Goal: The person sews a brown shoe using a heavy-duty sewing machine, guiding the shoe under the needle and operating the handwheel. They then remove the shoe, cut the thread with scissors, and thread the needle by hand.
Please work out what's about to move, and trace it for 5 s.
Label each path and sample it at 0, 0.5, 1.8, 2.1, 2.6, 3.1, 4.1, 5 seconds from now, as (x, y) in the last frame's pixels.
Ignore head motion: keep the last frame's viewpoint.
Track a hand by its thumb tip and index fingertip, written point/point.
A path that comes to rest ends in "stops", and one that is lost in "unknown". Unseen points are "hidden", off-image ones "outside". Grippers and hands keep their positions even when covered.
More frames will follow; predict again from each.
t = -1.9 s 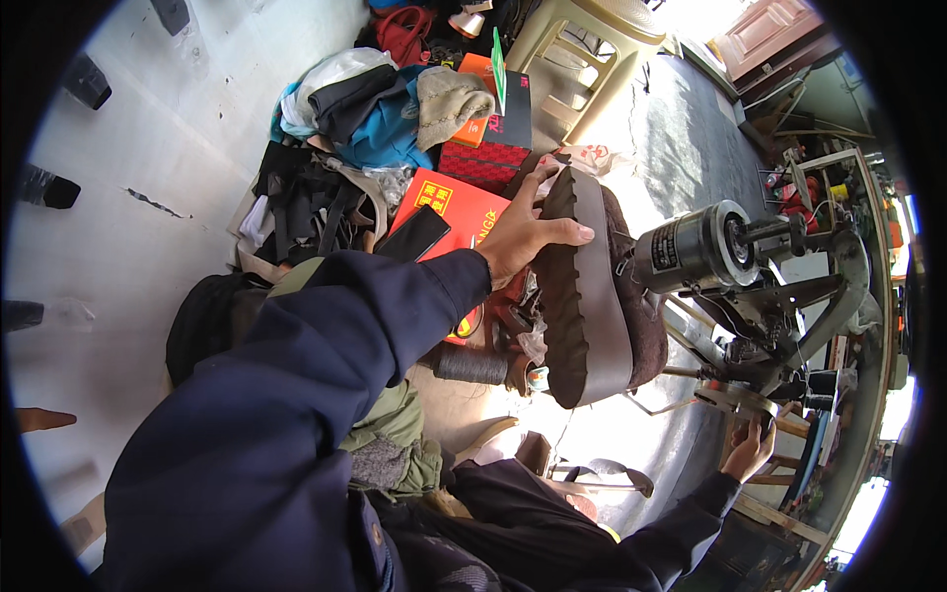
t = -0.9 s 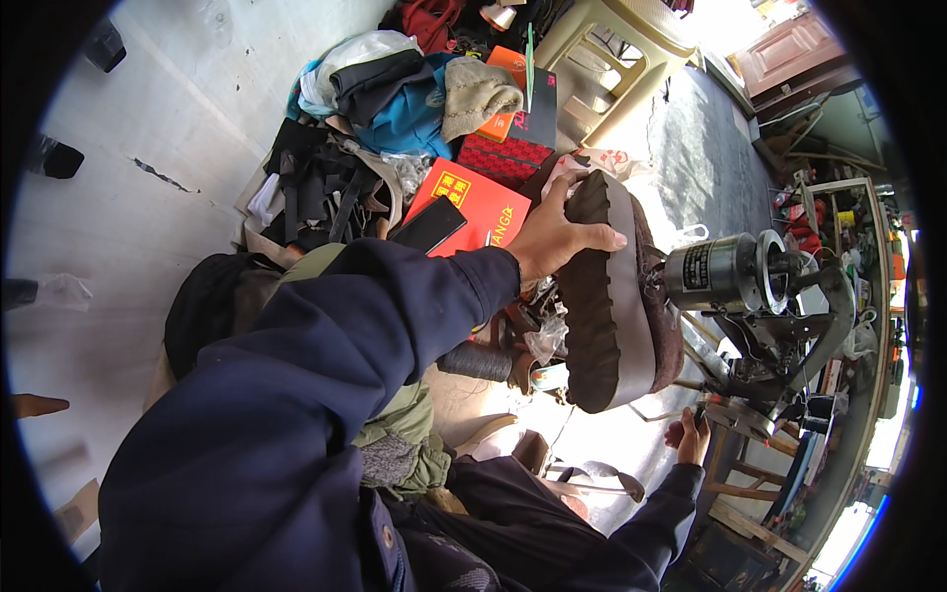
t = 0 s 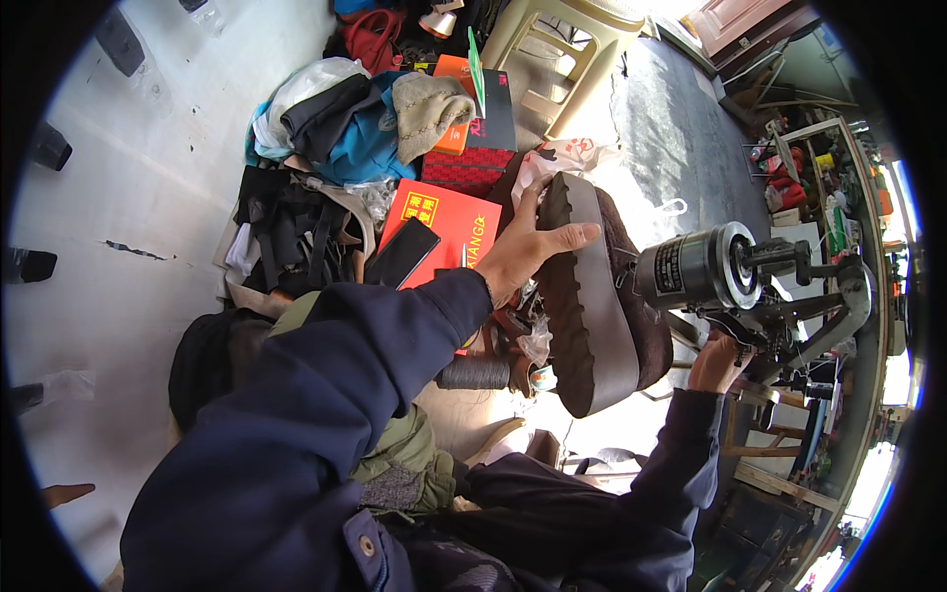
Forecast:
brown suede thick-soled shoe: (599, 293) (586, 297) (564, 281) (561, 275) (551, 273) (552, 271) (555, 277) (576, 310)
black-handled scissors: (467, 294) (467, 294) (467, 294) (467, 294) (467, 294) (467, 294) (476, 430) (546, 334)
left hand: (595, 230)/(555, 181) (589, 240)/(557, 180) (563, 213)/(529, 156) (562, 212)/(528, 149) (564, 198)/(538, 139) (561, 200)/(539, 145) (560, 202)/(540, 158) (559, 206)/(538, 197)
right hand: (716, 325)/(721, 316) (682, 314)/(688, 295) (694, 369)/(724, 339) (705, 362)/(744, 319) (602, 370)/(605, 366) (460, 349)/(468, 336) (447, 449)/(461, 434) (571, 342)/(498, 349)

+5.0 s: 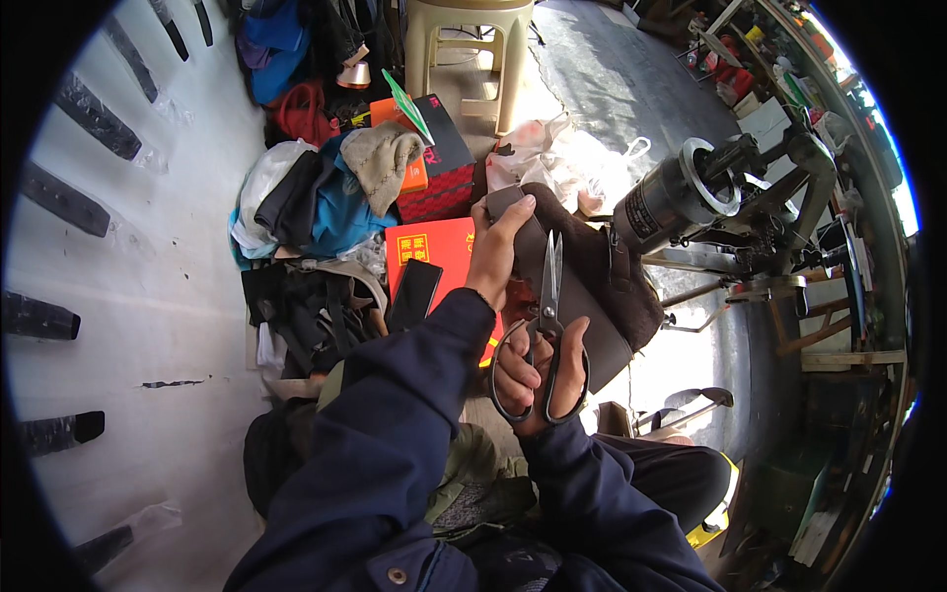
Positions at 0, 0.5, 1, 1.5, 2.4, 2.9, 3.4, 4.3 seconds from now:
brown suede thick-soled shoe: (584, 284) (590, 284) (588, 278) (577, 283) (462, 243) (472, 268) (502, 335) (538, 435)
black-handled scissors: (547, 323) (546, 318) (545, 321) (574, 316) (548, 410) hidden hidden hidden
left hand: (529, 199)/(509, 197) (532, 199)/(511, 197) (536, 198)/(511, 195) (523, 195)/(503, 189) (457, 171)/(398, 135) (451, 174)/(421, 148) (484, 223)/(467, 195) (532, 326)/(547, 311)
right hand: (589, 315)/(525, 348) (587, 311)/(519, 341) (584, 309)/(525, 352) (575, 304)/(508, 337) (518, 422)/(531, 429) (483, 362)/(501, 354) (588, 357)/(558, 361) (580, 437)/(553, 415)

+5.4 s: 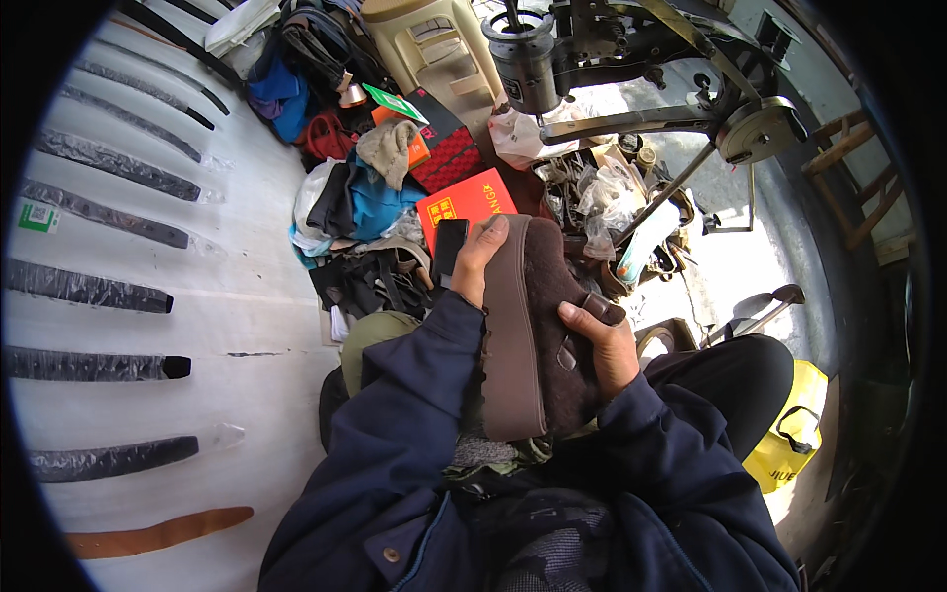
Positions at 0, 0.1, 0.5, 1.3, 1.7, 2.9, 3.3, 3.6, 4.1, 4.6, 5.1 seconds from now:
brown suede thick-soled shoe: (533, 329) (525, 326) (457, 318) (464, 324) (495, 308) (501, 306) (516, 302) (527, 305) (578, 302) (607, 348) (607, 328)
left hand: (491, 222)/(516, 221) (469, 217)/(496, 216) (407, 238)/(457, 218) (470, 251)/(498, 262) (464, 246)/(491, 252) (476, 248)/(501, 256) (474, 240)/(513, 243) (439, 226)/(488, 225) (488, 222)/(489, 203) (511, 214)/(518, 203) (521, 220)/(530, 208)
right hand: (562, 307)/(560, 299) (562, 314)/(553, 297) (636, 295)/(623, 258) (583, 347)/(558, 326) (586, 350)/(566, 322) (592, 346)/(572, 317) (598, 339)/(572, 319) (611, 317)/(577, 308) (610, 338)/(610, 337) (632, 356)/(636, 358) (622, 352)/(621, 364)

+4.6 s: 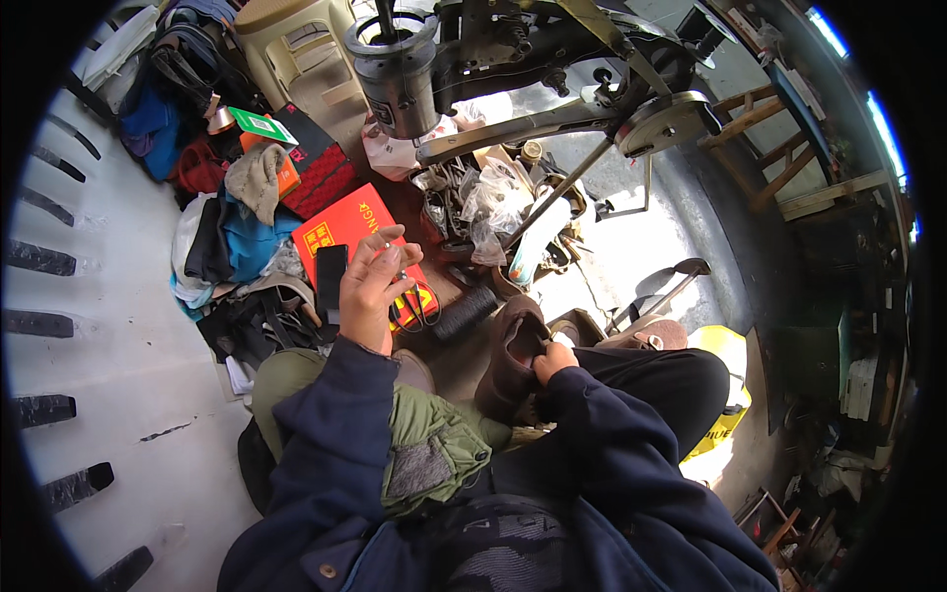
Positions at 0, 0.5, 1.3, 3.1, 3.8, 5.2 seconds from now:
brown suede thick-soled shoe: (512, 355) (507, 333) stops
small white thread spool: hidden hidden hidden (548, 234) (572, 288) hidden
left hand: (391, 248)/(398, 231) (403, 253)/(412, 236) (507, 322)/(507, 296) (528, 285)/(513, 241) (374, 165)/(355, 134) (396, 177)/(393, 152)
right hand: (538, 356)/(543, 356) (526, 351)/(528, 363) (568, 226)/(573, 210) (571, 243)/(554, 224) (561, 294)/(571, 289) (549, 151)/(536, 135)

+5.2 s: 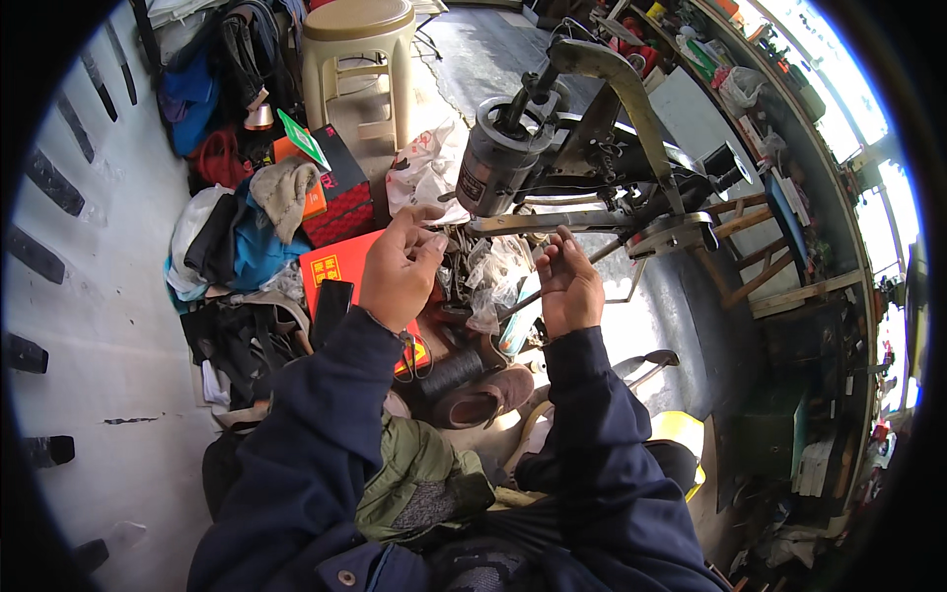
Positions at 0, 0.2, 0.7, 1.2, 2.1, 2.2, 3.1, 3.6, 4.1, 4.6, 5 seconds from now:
left hand: (441, 239)/(442, 215) (443, 238)/(444, 216) (438, 238)/(443, 222) (434, 243)/(443, 233) (433, 369)/(429, 365) (438, 366)/(433, 362) (403, 341)/(393, 345) (370, 322)/(363, 321) (370, 308)/(365, 306) (425, 361)/(421, 352) (472, 349)/(465, 340)
right hand: (571, 244)/(562, 227) (572, 242)/(562, 228) (559, 226)/(567, 208) (523, 221)/(529, 200) (725, 338)/(704, 353) (752, 343)/(723, 369) (498, 554)/(497, 554) (515, 554)/(520, 551) outside outside (612, 583)/(625, 577)

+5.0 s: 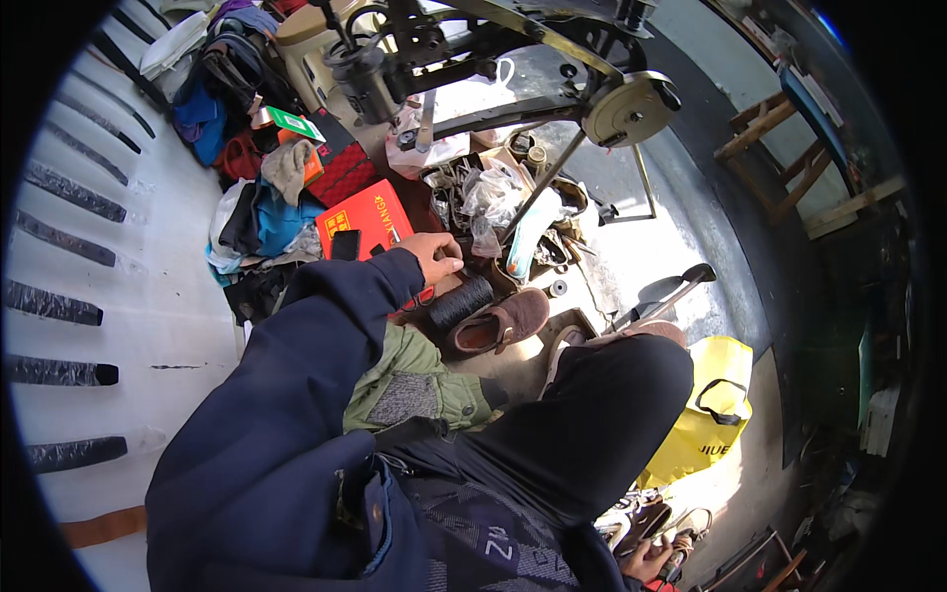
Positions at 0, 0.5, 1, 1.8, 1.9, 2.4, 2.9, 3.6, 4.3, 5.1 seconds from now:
metal awl with loop handle: hidden (497, 183) (471, 129) (460, 129) (458, 129) (460, 136) (465, 134) (467, 129) (485, 151) (510, 202)
left hand: (459, 264)/(455, 259) (388, 144)/(385, 131) (412, 165)/(418, 147) (428, 166)/(422, 144) (428, 164)/(421, 144) (431, 158)/(430, 137) (402, 146)/(418, 128) (391, 137)/(416, 125) (392, 174)/(393, 152) (361, 226)/(363, 215)
right hand: (648, 540)/(664, 534) (485, 193)/(468, 136) (462, 127)/(452, 127) (445, 141)/(440, 130) (444, 141)/(440, 131) (437, 139)/(435, 131) (443, 142)/(439, 129) (442, 129)/(442, 123) (483, 135)/(469, 157) (494, 198)/(486, 216)

